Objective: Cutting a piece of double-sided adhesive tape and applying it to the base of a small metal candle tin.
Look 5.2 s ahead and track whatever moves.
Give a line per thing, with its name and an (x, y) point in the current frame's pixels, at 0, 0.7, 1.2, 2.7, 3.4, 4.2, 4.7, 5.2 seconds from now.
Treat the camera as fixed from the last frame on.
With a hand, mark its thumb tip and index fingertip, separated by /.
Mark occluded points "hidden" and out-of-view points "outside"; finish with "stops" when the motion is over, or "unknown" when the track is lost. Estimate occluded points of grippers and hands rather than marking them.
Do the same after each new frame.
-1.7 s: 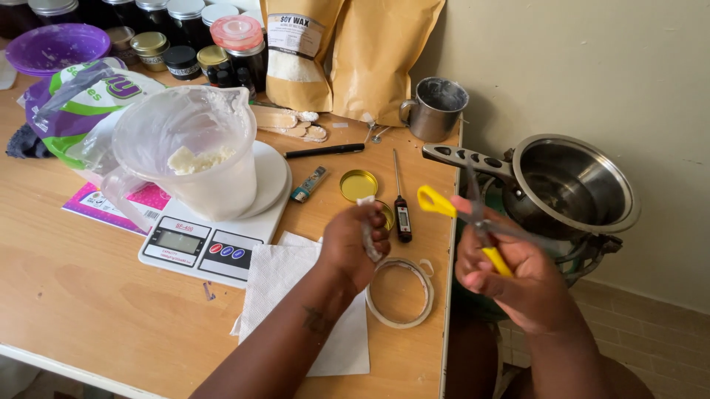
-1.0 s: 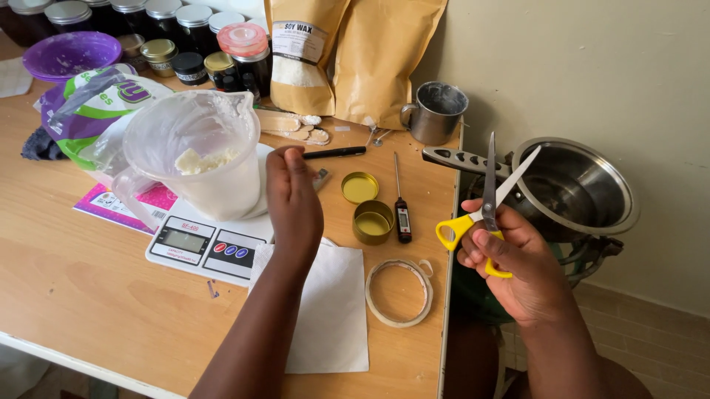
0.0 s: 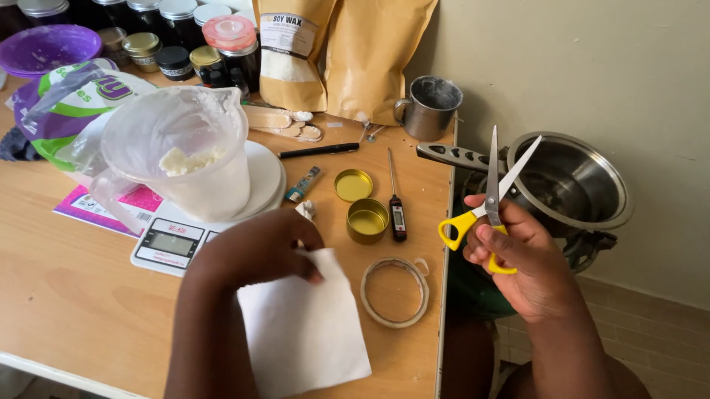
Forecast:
yellow-handled scissors: (489, 208) (463, 211) (412, 186) (379, 157) stops
gold candle tin: (367, 221) (367, 221) (367, 221) (372, 199) (399, 224) (383, 196) (316, 169) (201, 287)
white paper napkin: (304, 327) (305, 216) (311, 174) (449, 212) (420, 223) (449, 233) (475, 210) (320, 182)
left hand: (312, 281)/(292, 262) (323, 243)/(328, 200) (300, 160)/(306, 173) (378, 221)/(370, 180) (401, 251)/(403, 199) (399, 220)/(381, 175) (276, 163)/(335, 150) (210, 261)/(244, 257)
right hand: (483, 232)/(468, 205) (467, 225)/(457, 203) (403, 199)/(411, 178) (472, 224)/(469, 204) (440, 257)/(408, 221) (446, 239)/(442, 204) (476, 207)/(476, 188) (357, 188)/(340, 174)

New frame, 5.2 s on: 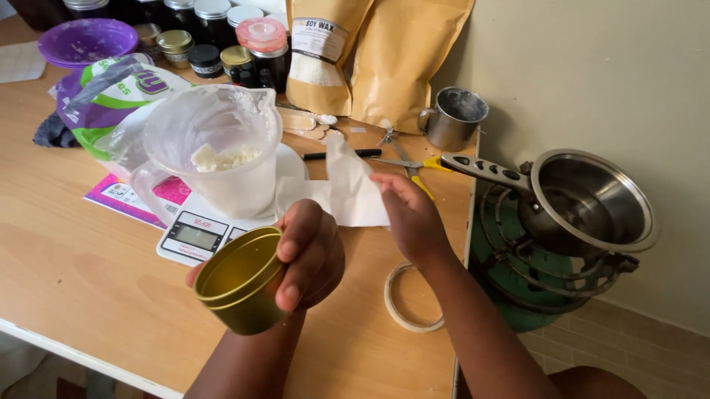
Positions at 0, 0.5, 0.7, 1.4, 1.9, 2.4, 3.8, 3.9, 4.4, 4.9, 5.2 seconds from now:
yellow-handled scissors: (409, 165) (409, 165) (409, 165) (409, 165) (409, 165) (409, 165) (416, 179) (419, 180) (527, 195) (533, 222) (506, 226)
roll of double-sided tape: (413, 298) (413, 298) (413, 298) (413, 298) (413, 298) (473, 257) (393, 225) (393, 227) (434, 266) (456, 265) (453, 270)
gold candle tin: (246, 282) (223, 292) (218, 300) (398, 210) (399, 232) stops
white paper napkin: (353, 186) (375, 160) (337, 166) (306, 219) stops
left hand: (252, 256)/(284, 255) (230, 270)/(257, 270) (180, 291)/(260, 276) (409, 240)/(394, 188) (401, 251)/(393, 214) (448, 273)/(453, 221) (395, 186)/(383, 187) (394, 187)/(382, 188) (448, 229)/(434, 218) (483, 269)/(449, 212) (481, 273)/(456, 217)
right hand: (386, 194)/(368, 179) (412, 172)/(399, 153) (363, 203)/(346, 178) (434, 224)/(422, 221) (433, 292)/(457, 302) (465, 261)/(462, 258) (412, 193)/(433, 191) (415, 193)/(434, 193) (490, 219)/(499, 207) (479, 252)/(491, 221) (462, 264)/(475, 223)

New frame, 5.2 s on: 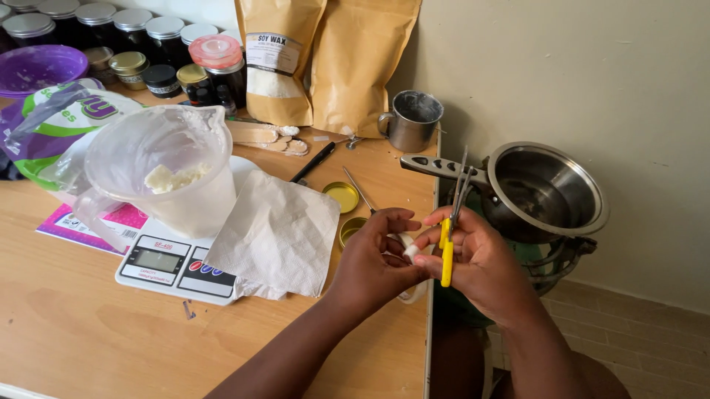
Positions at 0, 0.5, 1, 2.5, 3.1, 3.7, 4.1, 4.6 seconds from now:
yellow-handled scissors: (453, 222) (477, 218) (481, 219) (466, 286) (440, 274) (434, 273) stops
roll of double-sided tape: (412, 268) (414, 276) (409, 271) (401, 293) (390, 300) (385, 302) (382, 302) (379, 303)
left hand: (434, 269)/(410, 217) (442, 266)/(426, 244) (428, 281)/(430, 256) (402, 225)/(424, 234) (404, 228)/(424, 239) (404, 226)/(419, 238) (402, 225)/(416, 235) (397, 224)/(414, 228)
right hand: (418, 262)/(428, 221) (430, 250)/(445, 217) (425, 242)/(449, 216) (485, 341)/(453, 277) (454, 321)/(429, 268) (448, 316)/(430, 276) (445, 317)/(440, 291) (449, 317)/(476, 294)

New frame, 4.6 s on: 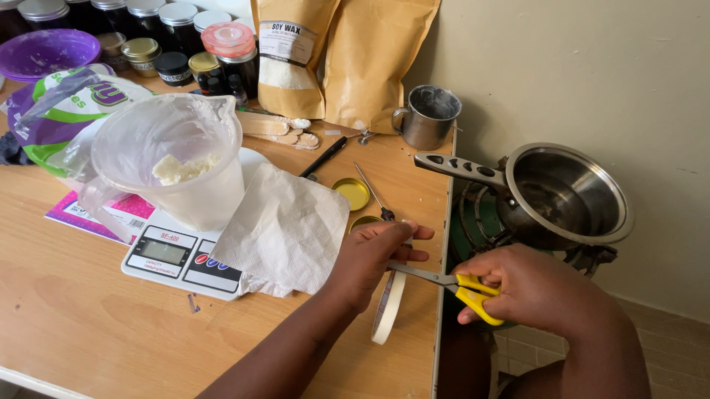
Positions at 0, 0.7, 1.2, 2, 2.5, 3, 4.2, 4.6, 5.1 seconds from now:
yellow-handled scissors: (448, 282) (458, 257) (424, 261) (422, 260) (428, 266) (454, 255) (484, 254) stops
roll of double-sided tape: (388, 306) (387, 305) (387, 307) (381, 303) (384, 300) (398, 296) (418, 246) (423, 252) (416, 252)
short strip of tape: hidden (390, 212) (339, 182) (361, 124) hidden hidden (368, 150) stops
left hand: (411, 225)/(428, 230) (390, 206)/(392, 205) (344, 191)/(329, 187) (378, 139)/(375, 139) (377, 163)/(373, 161) (381, 143)/(395, 135) (446, 274)/(446, 275) (451, 282)/(419, 302) (446, 283)/(412, 300)
right hand: (461, 324)/(491, 302) (447, 295)/(447, 253) (394, 290)/(405, 256) (404, 309)/(408, 265) (408, 307)/(412, 266) (415, 282)/(427, 254) (456, 249)/(468, 235) (464, 252)/(479, 235) (457, 254)/(481, 243)

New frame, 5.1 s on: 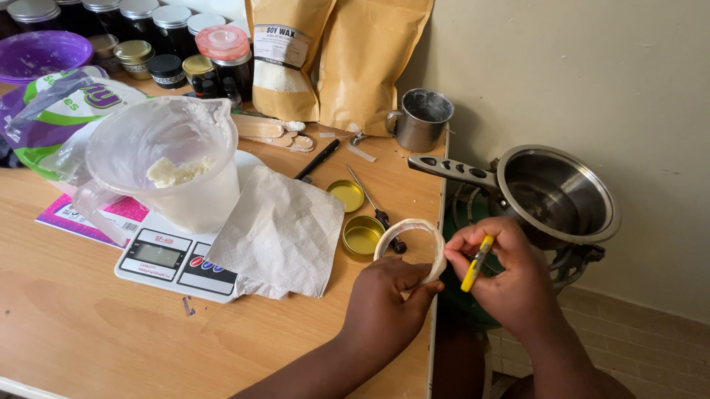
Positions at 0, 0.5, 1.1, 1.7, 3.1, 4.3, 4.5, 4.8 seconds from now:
yellow-handled scissors: (479, 256) (493, 248) (495, 239) (475, 238) (523, 241) (477, 296) (460, 287) (453, 279)
roll of double-sided tape: (409, 254) (425, 257) (421, 258) (422, 269) (439, 287) (411, 301) (409, 302) (400, 303)
left hand: (439, 283)/(405, 301) (451, 290)/(453, 280) (450, 292)/(442, 291) (440, 284)/(434, 293) (478, 301)/(467, 271) (419, 238)/(424, 243) (423, 238)/(426, 244) (421, 232)/(424, 238)
right hand: (449, 255)/(472, 244) (466, 259)/(479, 237) (459, 258)/(480, 239) (449, 263)/(468, 250) (482, 270)/(511, 231) (490, 352)/(466, 288) (475, 341)/(449, 276) (504, 306)/(440, 264)

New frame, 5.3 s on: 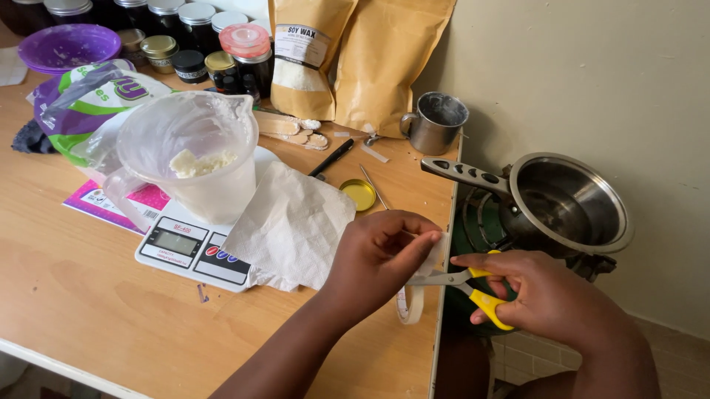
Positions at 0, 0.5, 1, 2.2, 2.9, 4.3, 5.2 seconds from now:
yellow-handled scissors: (457, 279) (460, 286) (458, 289) (453, 290) (452, 288) (453, 295) (451, 302)
roll of double-sided tape: (410, 298) (406, 301) (402, 301) (412, 304) (407, 307) (409, 306) (405, 316)
left hand: (435, 235)/(438, 240) (425, 232)/(425, 243) (414, 225)/(412, 233) (416, 223)/(414, 233) (432, 237)/(429, 244) (416, 222)/(417, 231) (412, 222)/(412, 232)
right hand: (485, 317)/(448, 266) (485, 327)/(451, 274) (478, 338)/(448, 275) (497, 321)/(450, 285) (490, 318)/(445, 284) (502, 317)/(448, 290) (467, 355)/(455, 320)

